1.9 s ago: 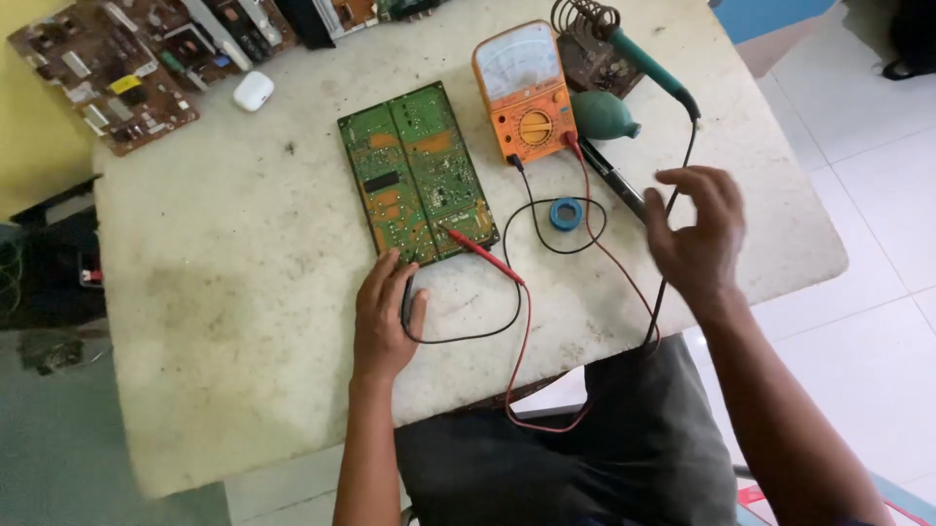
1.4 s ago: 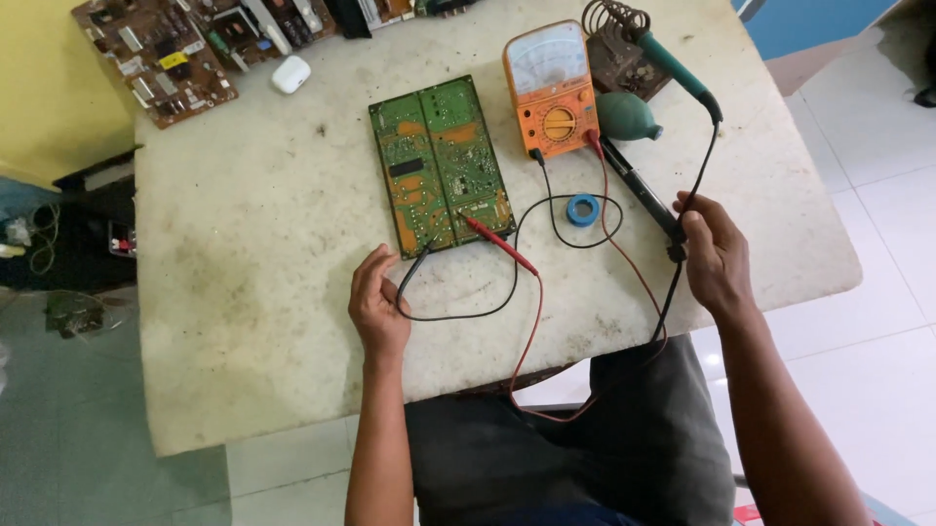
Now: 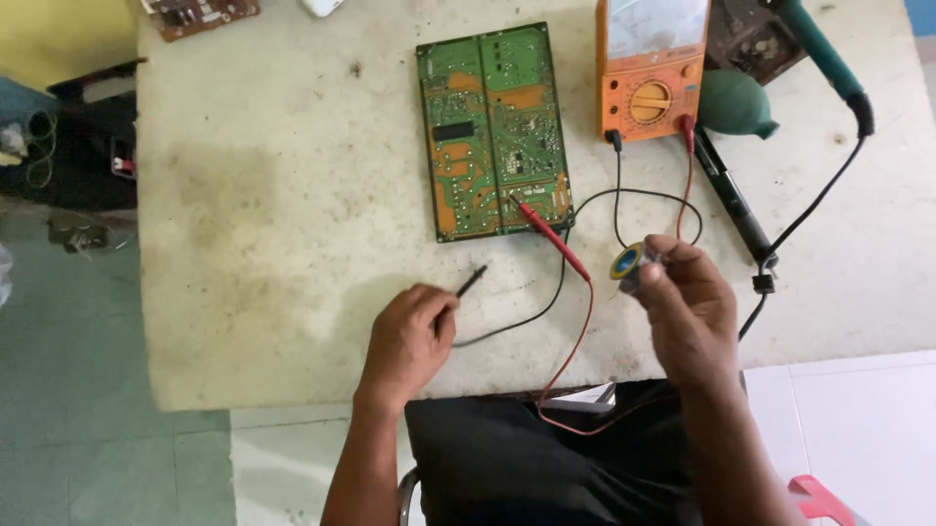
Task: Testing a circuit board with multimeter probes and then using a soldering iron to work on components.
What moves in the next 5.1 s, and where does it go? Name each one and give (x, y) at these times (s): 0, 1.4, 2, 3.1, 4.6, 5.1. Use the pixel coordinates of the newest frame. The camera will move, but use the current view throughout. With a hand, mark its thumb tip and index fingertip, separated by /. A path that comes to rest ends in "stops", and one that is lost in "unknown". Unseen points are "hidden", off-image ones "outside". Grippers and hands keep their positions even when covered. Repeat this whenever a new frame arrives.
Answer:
blue solder wire spool: (633, 266) (486, 504) (535, 487) (578, 472) hidden hidden
teal soldering iron: (807, 32) (807, 32) (807, 32) (807, 32) (796, 191) (742, 247)
left hand: (448, 311)/(456, 307) (502, 476)/(516, 507) (555, 520)/(558, 455) outside/(561, 462) unknown
right hand: (649, 271)/(650, 244) (583, 492)/(576, 489) (657, 524)/(646, 513) (629, 520)/(600, 507) (827, 247)/(820, 194) (742, 372)/(757, 319)

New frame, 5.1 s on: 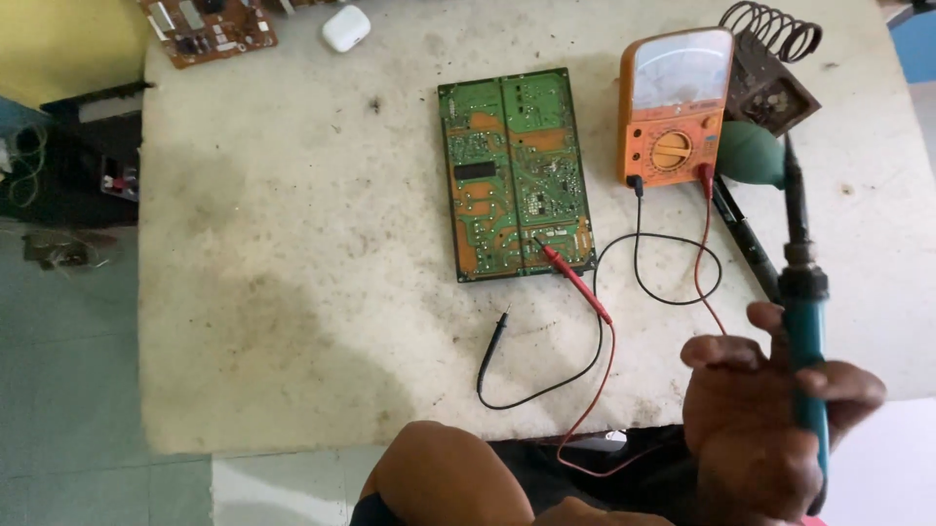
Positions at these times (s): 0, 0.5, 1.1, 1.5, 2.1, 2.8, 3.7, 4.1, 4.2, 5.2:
blue solder wire spool: hidden (557, 205) (504, 211) (492, 203) (492, 201) (492, 201) (492, 201) (477, 200) stops
teal soldering iron: (804, 321) (643, 186) (652, 150) (673, 225) (649, 221) (639, 221) (638, 220) (627, 221) (624, 220) (612, 221)
right hand: (804, 446)/(812, 388) (604, 235)/(654, 222) (615, 180)/(651, 173) (700, 245)/(682, 218) (660, 229)/(653, 207) (648, 225)/(640, 204) (648, 225)/(639, 206) (637, 229)/(627, 207) (633, 230)/(624, 207) (619, 232)/(608, 209)

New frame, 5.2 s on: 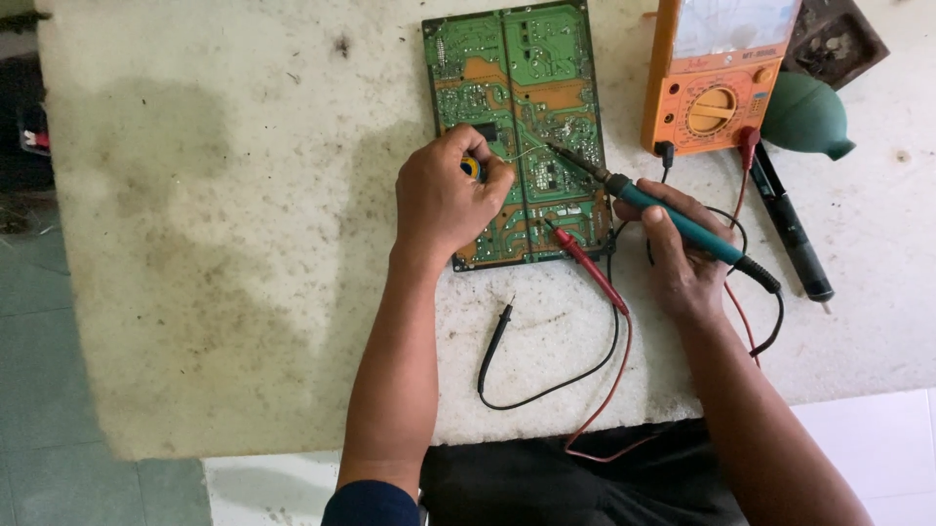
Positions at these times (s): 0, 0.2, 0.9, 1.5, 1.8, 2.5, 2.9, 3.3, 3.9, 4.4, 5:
right hand: (649, 213)/(635, 182) (648, 212)/(636, 184) (664, 207)/(651, 181) (661, 208)/(647, 182) (674, 209)/(656, 185) (669, 208)/(654, 185) (668, 209)/(653, 185) (674, 208)/(658, 183) (671, 206)/(655, 182) (659, 211)/(645, 183) (655, 209)/(641, 184)

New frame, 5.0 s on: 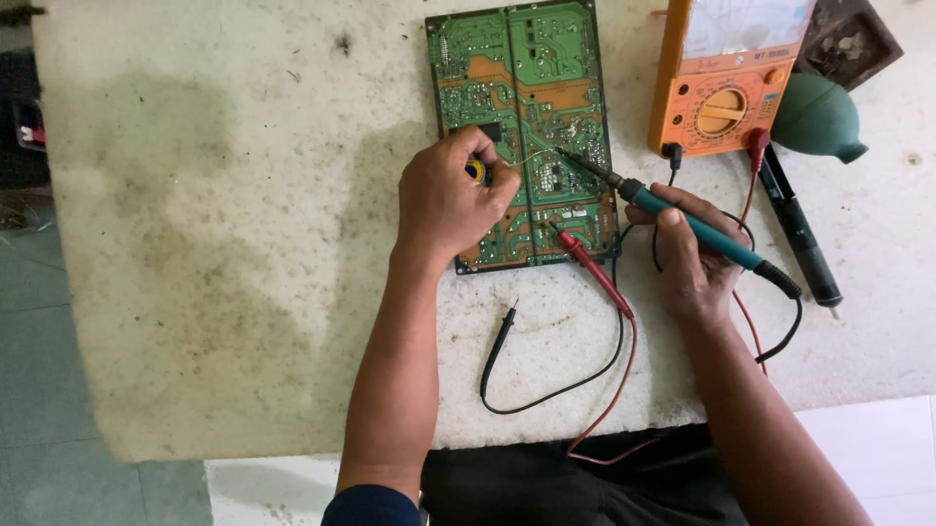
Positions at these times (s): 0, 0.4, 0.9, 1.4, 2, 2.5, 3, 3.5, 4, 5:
blue solder wire spool: (477, 172) (478, 171) (471, 173) (470, 173) (493, 176) (506, 179) (506, 179) (506, 177) (506, 176) (520, 181)
teal soldering iron: (664, 210) (664, 210) (656, 211) (657, 212) (690, 210) (691, 210) (687, 211) (685, 207) (683, 208) (707, 207)
left hand: (497, 168)/(490, 174) (498, 168)/(490, 175) (495, 170)/(487, 175) (492, 172)/(486, 176) (513, 167)/(504, 172) (528, 172)/(516, 176) (531, 174)/(517, 178) (527, 168)/(516, 174) (528, 168)/(516, 174) (546, 171)/(533, 175)
right hand: (662, 213)/(649, 187) (665, 214)/(649, 186) (660, 217)/(646, 189) (660, 217)/(645, 188) (697, 209)/(680, 185) (695, 208)/(681, 185) (692, 209)/(678, 186) (685, 206)/(672, 182) (685, 206)/(670, 182) (715, 207)/(701, 186)

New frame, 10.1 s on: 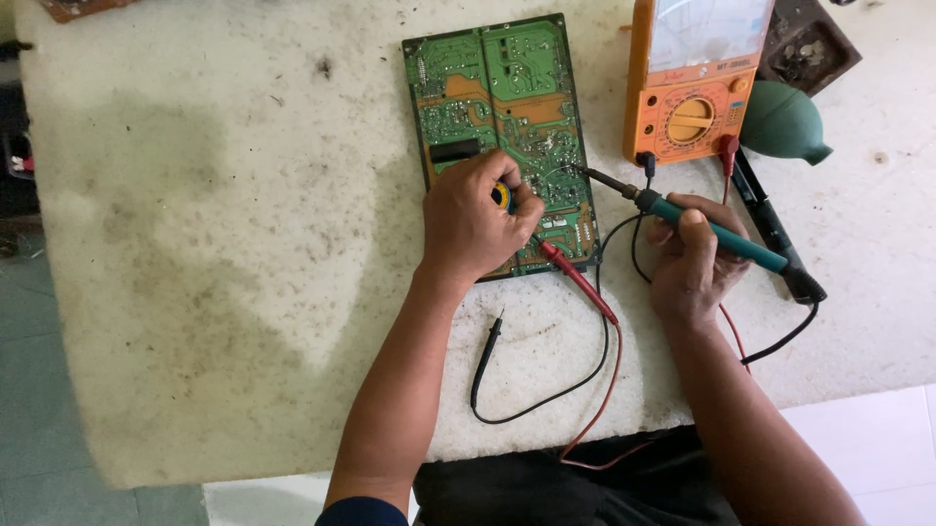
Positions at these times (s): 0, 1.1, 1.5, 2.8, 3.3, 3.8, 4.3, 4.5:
blue solder wire spool: (502, 196) (505, 195) (498, 199) (541, 235) (502, 222) (459, 192) (449, 182) (392, 151)
teal soldering iron: (683, 219) (680, 218) (685, 222) (677, 208) (681, 174) (677, 138) (690, 135) (717, 115)
left hand: (522, 189)/(514, 191) (523, 191)/(515, 193) (518, 190)/(512, 195) (574, 239)/(561, 241) (552, 226)/(539, 230) (487, 199)/(492, 189) (494, 173)/(483, 182) (437, 128)/(436, 126)
right hand: (688, 213)/(672, 195) (686, 212)/(670, 197) (685, 208)/(669, 194) (638, 235)/(674, 211) (608, 204)/(674, 183) (607, 183)/(678, 150) (617, 177)/(690, 141) (657, 150)/(711, 115)

